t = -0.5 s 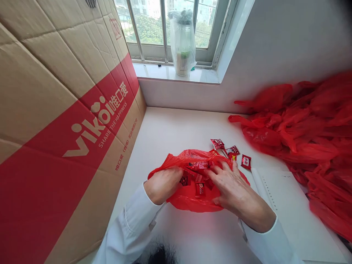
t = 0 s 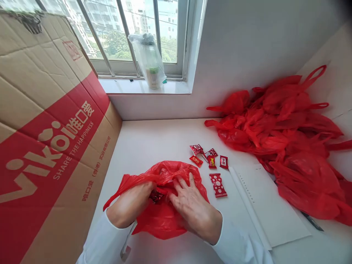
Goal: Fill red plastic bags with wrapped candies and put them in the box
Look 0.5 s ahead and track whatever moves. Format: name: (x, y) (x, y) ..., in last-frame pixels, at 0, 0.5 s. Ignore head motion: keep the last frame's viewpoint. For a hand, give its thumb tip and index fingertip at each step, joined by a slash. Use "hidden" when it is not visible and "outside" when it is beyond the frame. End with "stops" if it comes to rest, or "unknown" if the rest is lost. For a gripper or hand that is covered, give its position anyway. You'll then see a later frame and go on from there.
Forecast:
red plastic bag of candies: (161, 199) (165, 205)
right hand: (176, 216)/(171, 199) (199, 162)/(200, 162)

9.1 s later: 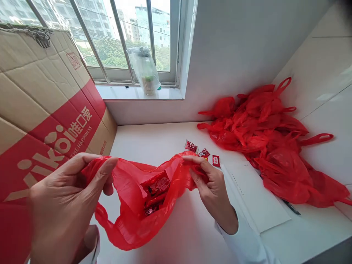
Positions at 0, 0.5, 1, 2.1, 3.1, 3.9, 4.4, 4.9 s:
red plastic bag of candies: (146, 199) (155, 189) (155, 187) (156, 200) (165, 189) (158, 193) (178, 210) hidden
small red wrapped candy: hidden hidden (168, 189) (203, 155) hidden hidden hidden hidden
right hand: (193, 173)/(183, 161) (179, 196)/(173, 201) (185, 191)/(181, 191) (210, 157)/(211, 152) (183, 184)/(176, 178) (213, 170)/(212, 167) (234, 177)/(235, 172) (191, 176)/(175, 166)

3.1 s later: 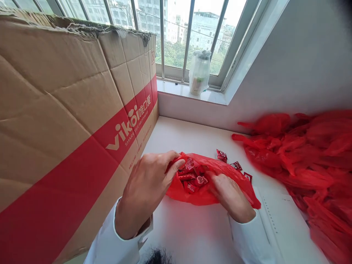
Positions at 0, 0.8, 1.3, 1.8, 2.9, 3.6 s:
red plastic bag of candies: (199, 180) (207, 180) (243, 202) hidden (209, 204) (208, 200)
left hand: (183, 160)/(180, 168) (180, 165)/(172, 167) (230, 193)/(205, 131) unknown
right hand: (212, 184)/(204, 175) (264, 182)/(260, 178) (313, 197)/(315, 193) (254, 177)/(232, 162) (239, 184)/(225, 177) (218, 172)/(208, 173)

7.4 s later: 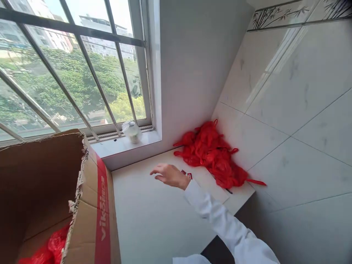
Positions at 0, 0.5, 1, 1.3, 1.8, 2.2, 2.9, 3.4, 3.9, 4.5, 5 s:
red plastic bag of candies: hidden (226, 169) (221, 176) (196, 193) (169, 228) (169, 215) (173, 217) (170, 216) (170, 213) (174, 214) (174, 213)
right hand: (154, 180)/(148, 178) (227, 171)/(231, 167) (222, 169)/(223, 172) (204, 183)/(204, 183) (171, 221)/(172, 219) (176, 203)/(179, 203) (181, 217)/(177, 213) (177, 203)/(175, 203) (180, 206)/(181, 202) (188, 194)/(187, 191) (197, 193)/(193, 190)

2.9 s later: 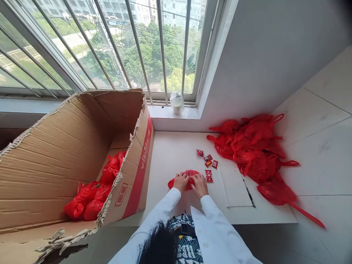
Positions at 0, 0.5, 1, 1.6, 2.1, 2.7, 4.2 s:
left hand: (186, 183)/(190, 182) (179, 169)/(178, 170) (179, 169)/(176, 170) (174, 187)/(169, 194) (165, 186)/(173, 170) (172, 192)/(176, 170) (175, 189)/(180, 170)
right hand: (194, 184)/(191, 179) (194, 172)/(193, 171) (196, 175)/(197, 173) (207, 169)/(207, 167) (216, 173)/(214, 169) (204, 195)/(198, 177) unknown

